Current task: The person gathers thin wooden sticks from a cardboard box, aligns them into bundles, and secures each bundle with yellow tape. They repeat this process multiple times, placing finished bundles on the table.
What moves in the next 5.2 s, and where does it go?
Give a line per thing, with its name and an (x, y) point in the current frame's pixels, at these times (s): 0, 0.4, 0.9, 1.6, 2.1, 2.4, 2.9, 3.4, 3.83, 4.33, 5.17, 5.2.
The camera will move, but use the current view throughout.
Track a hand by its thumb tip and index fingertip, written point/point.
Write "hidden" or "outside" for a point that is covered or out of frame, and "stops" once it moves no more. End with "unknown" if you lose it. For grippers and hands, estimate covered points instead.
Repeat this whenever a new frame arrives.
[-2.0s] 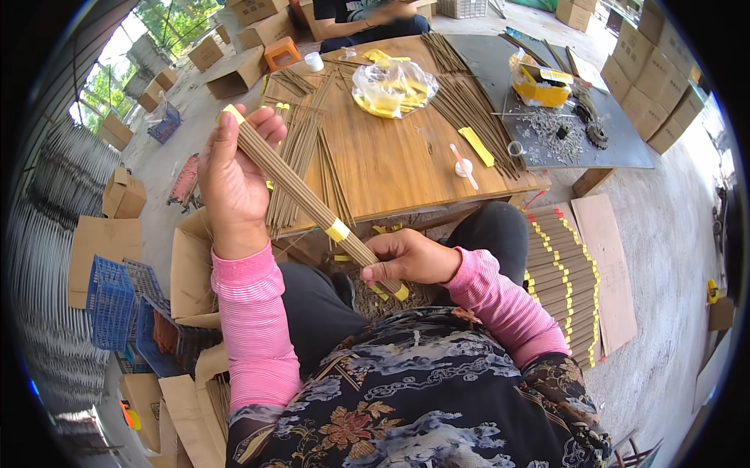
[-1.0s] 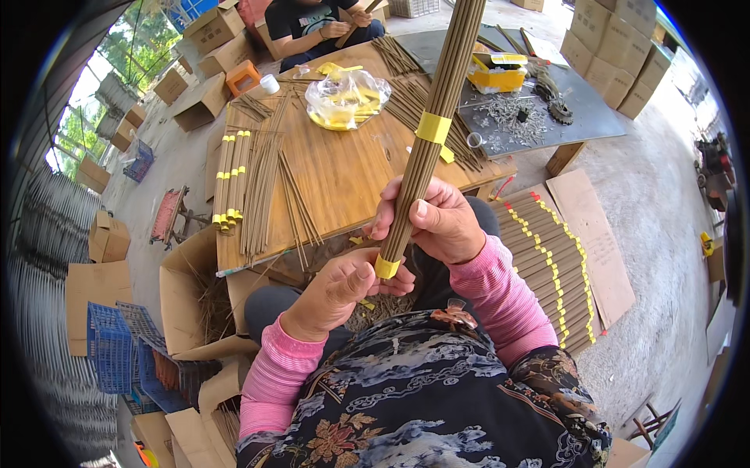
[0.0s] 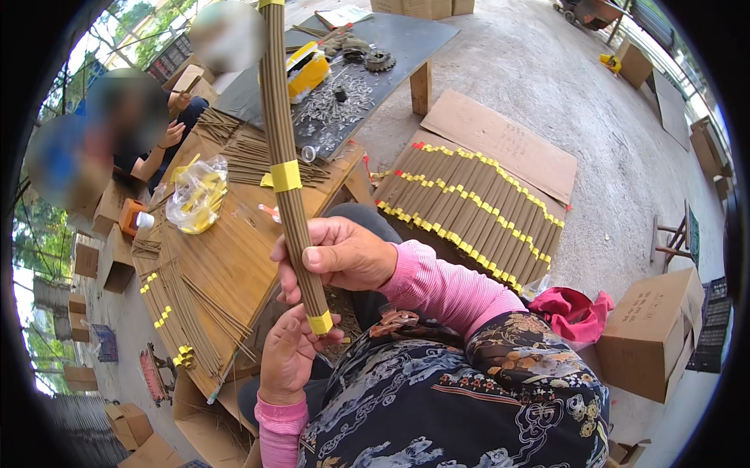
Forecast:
stick bundle with yellow tape bands: (286, 175) (484, 188) (492, 221) (493, 221) (484, 209) hidden hidden hidden hidden hidden hidden hidden
single long thin stick: hidden hidden hidden hidden hidden (230, 395) (242, 383) (249, 378) (241, 373) (220, 422) (237, 449) (228, 445)
left hand: (292, 319)/(318, 308) (295, 304)/(307, 300) (284, 295)/(293, 292) (276, 303)/(284, 298) (233, 357)/(241, 354) (221, 440)/(232, 441) (273, 465)/(272, 462) (274, 465)/(272, 464) outside (247, 459)/(244, 450) (243, 467)/(242, 459) outside/(246, 463)
right hand: (307, 253)/(279, 257) (471, 211)/(469, 216) (477, 235)/(481, 242) (476, 236)/(489, 241) (481, 220)/(482, 220) (421, 173)/(421, 177) (253, 323)/(261, 328) (251, 326)/(249, 320) (238, 347)/(233, 347) (241, 398)/(247, 397) (252, 423)/(258, 422) (248, 424)/(253, 423)

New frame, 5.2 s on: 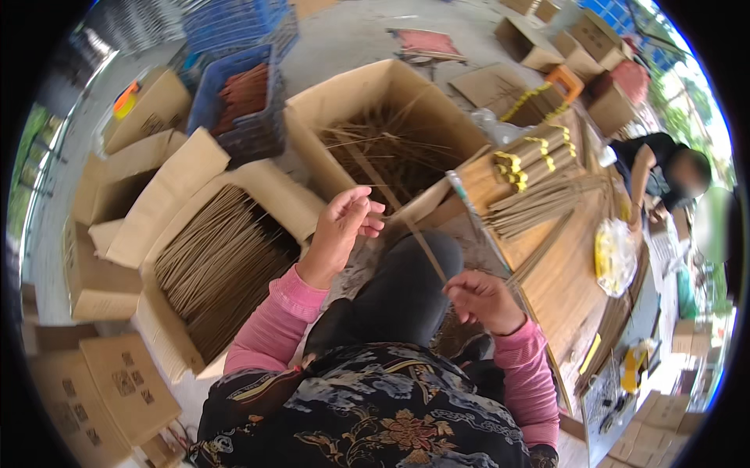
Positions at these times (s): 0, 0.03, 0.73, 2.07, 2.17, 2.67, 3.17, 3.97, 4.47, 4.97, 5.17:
bunch of untaped thin sticks: hidden hidden hidden (225, 271) (225, 270) (223, 272) (200, 257) (100, 234) (59, 262) (138, 253) (124, 248)
single long thin stick: (397, 209) (407, 196) hidden hidden hidden hidden hidden hidden hidden hidden hidden
left hand: (361, 200)/(368, 196) (350, 200)/(357, 195) (232, 280)/(229, 270) (226, 276)/(225, 269) (226, 276)/(226, 269) (227, 279)/(224, 272) (219, 260)/(211, 253) (103, 212)/(100, 216) (59, 236)/(58, 243) (149, 242)/(145, 242) (136, 234)/(132, 238)
right hand: (453, 287)/(446, 289) (452, 279)/(445, 280) (477, 266)/(470, 262) (466, 292)/(458, 288) stops

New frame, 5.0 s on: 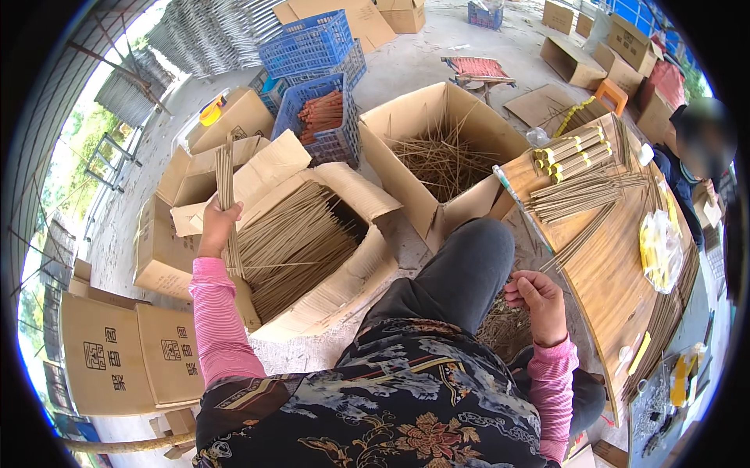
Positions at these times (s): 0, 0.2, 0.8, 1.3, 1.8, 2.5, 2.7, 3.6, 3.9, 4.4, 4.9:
bunch of untaped thin sticks: (227, 211) (216, 204) (170, 183) (204, 181) (416, 200) (420, 205) (426, 195) (655, 237) (649, 240) (643, 236) (609, 251)
short broken stick piece: hidden hidden hidden (302, 106) (490, 240) (510, 161) hidden hidden hidden hidden hidden
left hand: (239, 204)/(235, 204) (229, 194)/(225, 197) (169, 166)/(168, 172) (174, 168)/(176, 172) (389, 151)/(389, 161) (399, 165)/(398, 175) (418, 164)/(418, 169) (675, 273)/(678, 257) (669, 273)/(673, 257) (671, 232)/(667, 230) (629, 219)/(623, 223)
right hand: (523, 279)/(514, 277) (523, 280)/(515, 278) (523, 281)/(515, 279) (513, 278)/(505, 273) (537, 239)/(518, 224) (517, 145)/(512, 146) (513, 170)/(510, 148) (609, 267)/(614, 258) (607, 267)/(613, 256) (602, 274)/(599, 272) (583, 286)/(579, 289)

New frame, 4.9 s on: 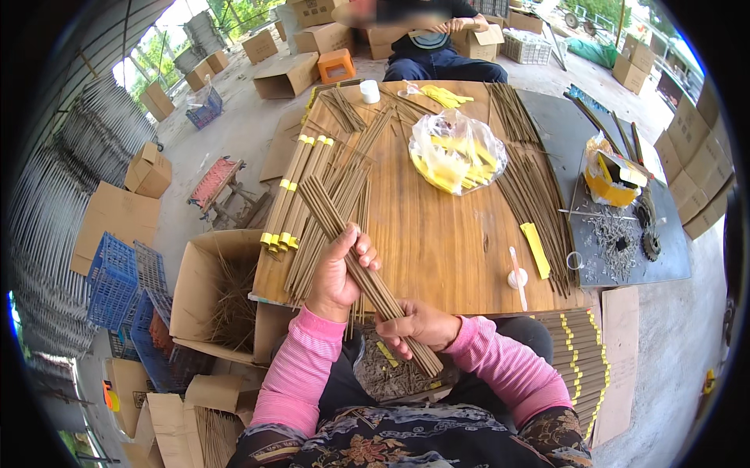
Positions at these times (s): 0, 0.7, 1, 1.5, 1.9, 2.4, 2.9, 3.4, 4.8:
left hand: (350, 226)/(353, 233) (331, 222)/(336, 234) (331, 218)/(334, 228) (334, 220)/(339, 237) (333, 221)/(337, 232) (329, 219)/(335, 230) (346, 225)/(348, 241) stops

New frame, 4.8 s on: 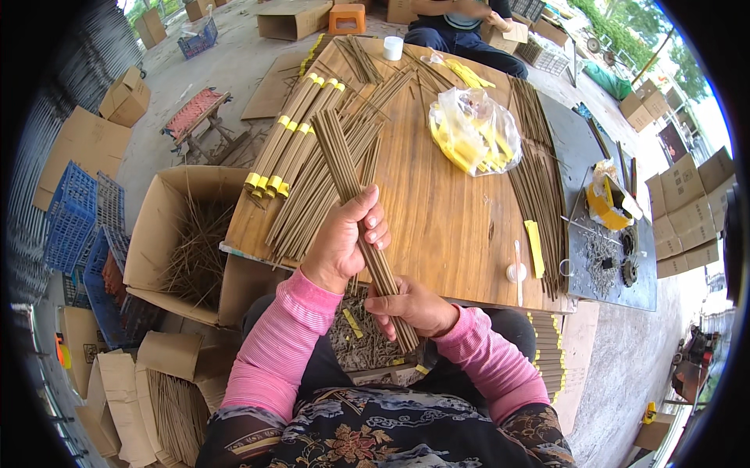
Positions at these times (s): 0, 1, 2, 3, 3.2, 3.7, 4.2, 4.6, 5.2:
bunch of untaped thin sticks: (366, 232) (361, 232) (353, 236) (357, 237) (356, 237) (344, 241) (357, 239) stops
left hand: (366, 185)/(365, 202) (365, 183)/(361, 200) (348, 173)/(349, 190) (357, 182)/(351, 199) (362, 185)/(353, 200) (325, 165)/(323, 182) (355, 179)/(352, 200) stops
right hand: (367, 302)/(375, 308) (367, 292)/(378, 294) (365, 302)/(376, 304) (365, 299)/(375, 301) (369, 289)/(379, 288) (362, 308)/(374, 310) (363, 302)/(374, 305) (377, 310)/(381, 315) (367, 306)/(375, 314)

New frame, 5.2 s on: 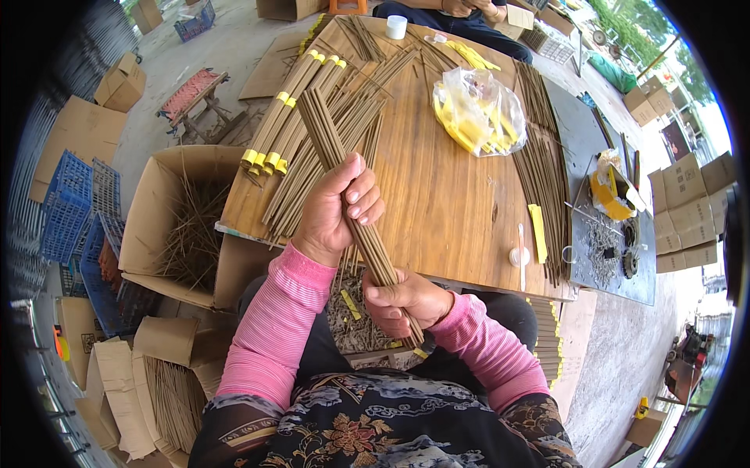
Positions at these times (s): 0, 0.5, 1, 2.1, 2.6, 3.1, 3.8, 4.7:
bunch of untaped thin sticks: (360, 219) (362, 224) (359, 207) (238, 202) (223, 259) (226, 333) (211, 318) (184, 344)
left hand: (354, 154)/(354, 175) (351, 155)/(350, 175) (362, 153)/(355, 170) (187, 201)/(208, 178) (203, 256)/(224, 237) (175, 281)/(195, 286) (160, 277)/(182, 298) (140, 296)/(158, 316)
right hand: (368, 287)/(376, 295) (377, 290)/(381, 297) (374, 262)/(386, 268) (282, 268)/(299, 259) (272, 340)/(288, 338) (279, 387)/(300, 385) (295, 354)/(303, 352) (212, 311)/(222, 315)

